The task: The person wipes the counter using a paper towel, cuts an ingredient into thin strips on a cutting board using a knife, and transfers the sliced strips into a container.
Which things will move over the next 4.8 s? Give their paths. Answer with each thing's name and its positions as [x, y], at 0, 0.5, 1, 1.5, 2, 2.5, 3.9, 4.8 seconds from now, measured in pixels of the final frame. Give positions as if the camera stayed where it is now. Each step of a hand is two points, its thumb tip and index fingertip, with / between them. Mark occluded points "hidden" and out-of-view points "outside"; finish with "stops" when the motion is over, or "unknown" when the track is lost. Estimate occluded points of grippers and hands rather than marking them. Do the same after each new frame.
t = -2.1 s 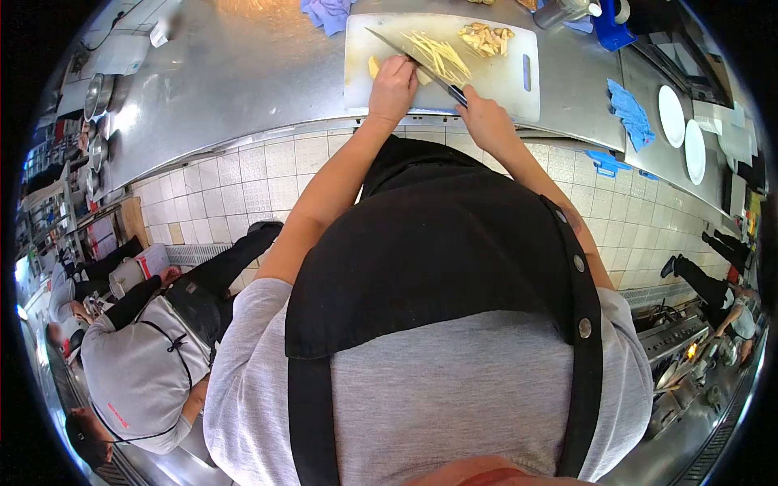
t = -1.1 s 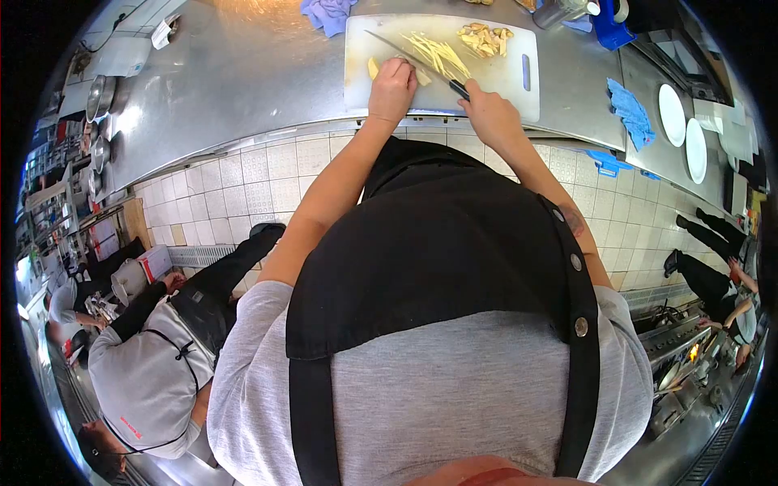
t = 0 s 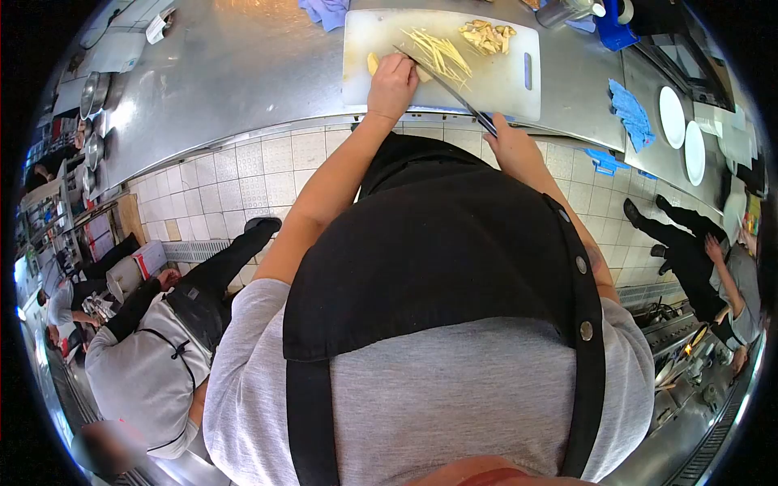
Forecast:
black-handled kitchen knife: [449, 89] [436, 71] [442, 81] [432, 69] [442, 82] [423, 65] [438, 73] [419, 63]
right hand: [486, 137]/[497, 128] [475, 114]/[489, 107] [479, 127]/[491, 121] [470, 111]/[483, 104] [478, 127]/[491, 122] [459, 107]/[471, 100] [475, 118]/[489, 113] [453, 105]/[465, 99]

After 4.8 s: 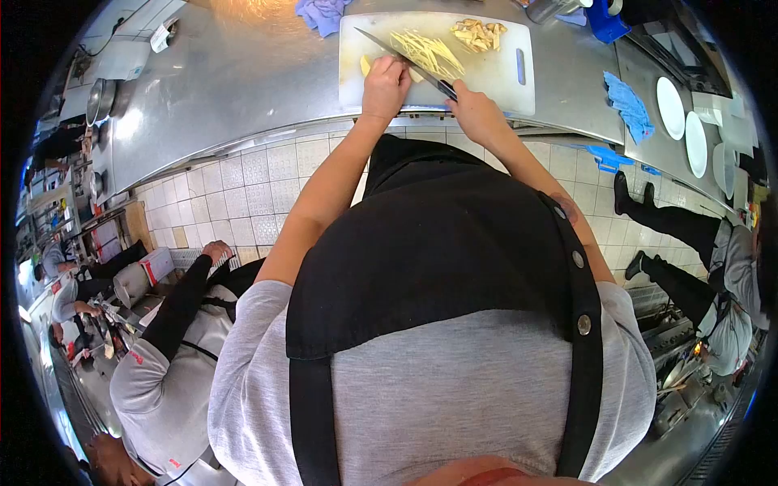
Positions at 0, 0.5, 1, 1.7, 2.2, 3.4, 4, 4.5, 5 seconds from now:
black-handled kitchen knife: [411, 63] [434, 82] [413, 67] [431, 81] [412, 62] [407, 61] [428, 80] [414, 70] [425, 77]
right hand: [447, 103]/[459, 96] [470, 123]/[484, 119] [448, 108]/[460, 101] [466, 124]/[479, 119] [446, 99]/[461, 92] [443, 99]/[456, 92] [464, 121]/[478, 116] [449, 112]/[461, 106] [463, 118]/[477, 112]

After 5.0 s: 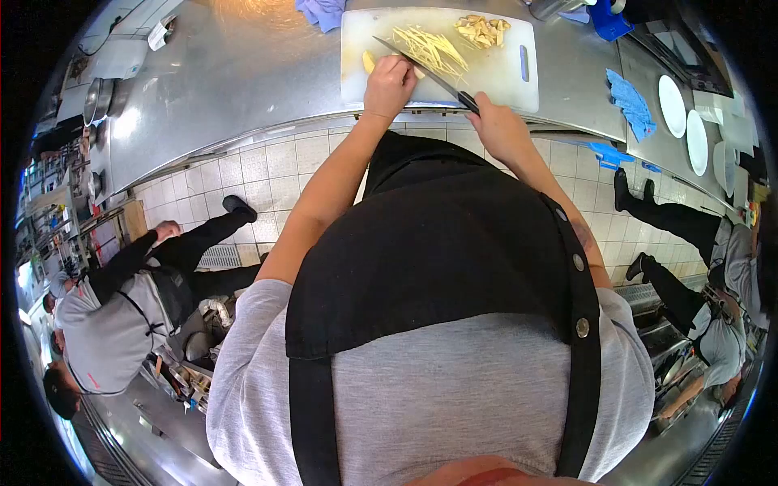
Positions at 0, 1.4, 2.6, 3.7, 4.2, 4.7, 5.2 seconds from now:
black-handled kitchen knife: [429, 73] [411, 60] [417, 54] [429, 74] [410, 61] [423, 71] [424, 71]
right hand: [467, 115]/[481, 108] [447, 101]/[461, 93] [452, 93]/[467, 87] [467, 115]/[480, 109] [446, 100]/[459, 95] [461, 111]/[473, 107] [462, 112]/[473, 106]

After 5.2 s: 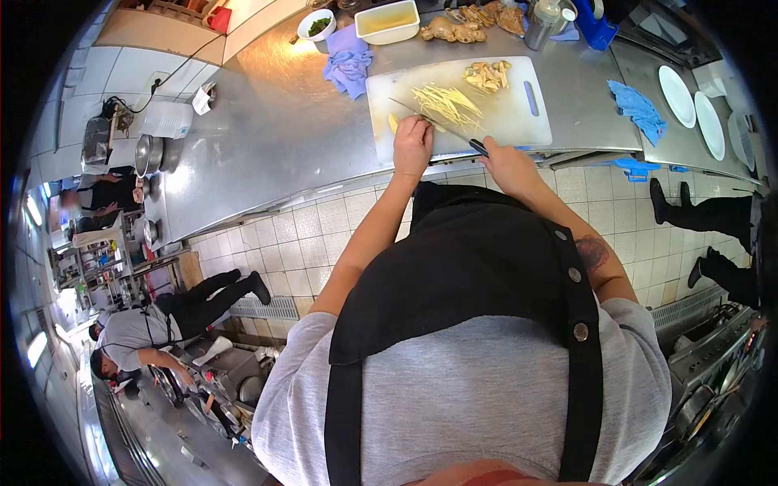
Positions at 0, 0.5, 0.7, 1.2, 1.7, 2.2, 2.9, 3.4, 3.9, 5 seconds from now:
black-handled kitchen knife: [442, 126] [435, 123] [427, 118] [442, 128] [432, 119] [434, 124] [444, 130] [427, 115] [438, 127] [440, 127]
right hand: [481, 159]/[491, 151] [477, 156]/[485, 150] [470, 145]/[478, 140] [483, 162]/[493, 155] [473, 148]/[482, 141] [475, 157]/[483, 150] [483, 163]/[493, 156] [468, 145]/[476, 136] [478, 160]/[488, 153] [477, 161]/[487, 152]

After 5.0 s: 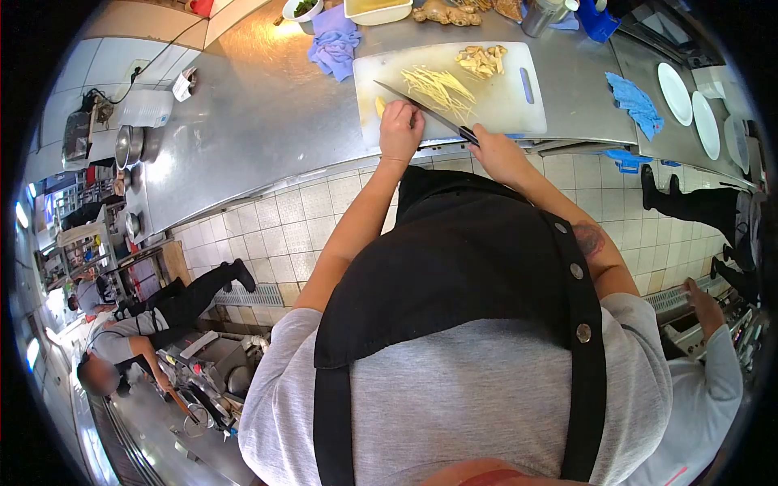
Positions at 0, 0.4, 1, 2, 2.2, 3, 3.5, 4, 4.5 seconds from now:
black-handled kitchen knife: [430, 112] [420, 92] [440, 104] [497, 122] [511, 134] [491, 125] [541, 151] [530, 134] [497, 117]
bunch of thin ginger strips: [439, 89] [439, 89] [439, 89] [449, 84] [453, 84] [444, 86] [453, 97] [452, 96] [437, 87]
left hand: [417, 112]/[415, 111] [419, 112]/[417, 111] [422, 129]/[423, 122] [444, 103]/[453, 92] [444, 102]/[452, 90] [442, 82]/[443, 74] [463, 86]/[467, 75] [449, 87]/[452, 80] [424, 98]/[413, 94]
right hand: [469, 147]/[480, 139] [459, 127]/[469, 118] [476, 141]/[486, 134] [535, 163]/[537, 149] [553, 178]/[556, 165] [534, 163]/[536, 150] [565, 204]/[571, 191] [554, 182]/[559, 171] [530, 159]/[532, 154]

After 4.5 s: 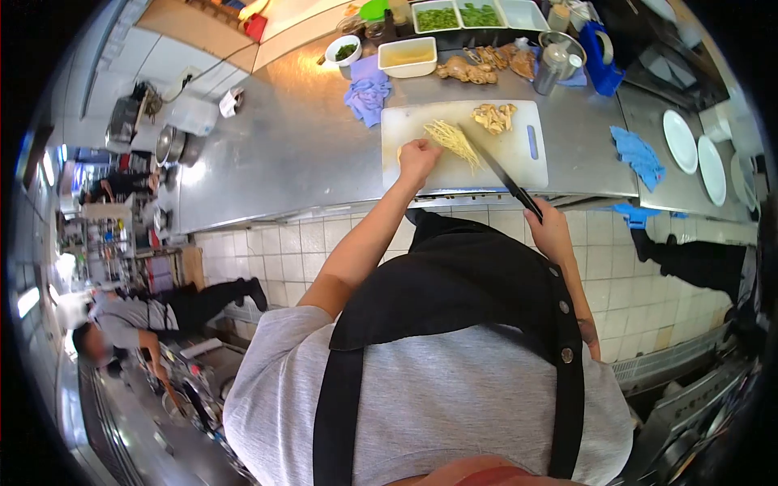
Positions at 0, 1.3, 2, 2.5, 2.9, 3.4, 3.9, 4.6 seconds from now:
black-handled kitchen knife: [500, 171] [440, 37] [445, 44] [484, 77] [497, 103] [483, 150] [500, 152] [535, 198]
bunch of thin ginger strips: [452, 141] [399, 31] [412, 57] stops
left hand: [440, 150]/[431, 146] [394, 24]/[384, 26] [390, 40]/[390, 43] [429, 71]/[428, 67] [423, 63]/[421, 58] [427, 86]/[424, 86] [440, 132]/[445, 128] [456, 172]/[459, 167]
right hand: [526, 211]/[530, 206] [469, 55]/[477, 56] [478, 56]/[484, 52] [512, 107]/[519, 111] [523, 140]/[530, 144] [512, 182]/[520, 176] [531, 188]/[537, 184] [558, 240]/[563, 237]

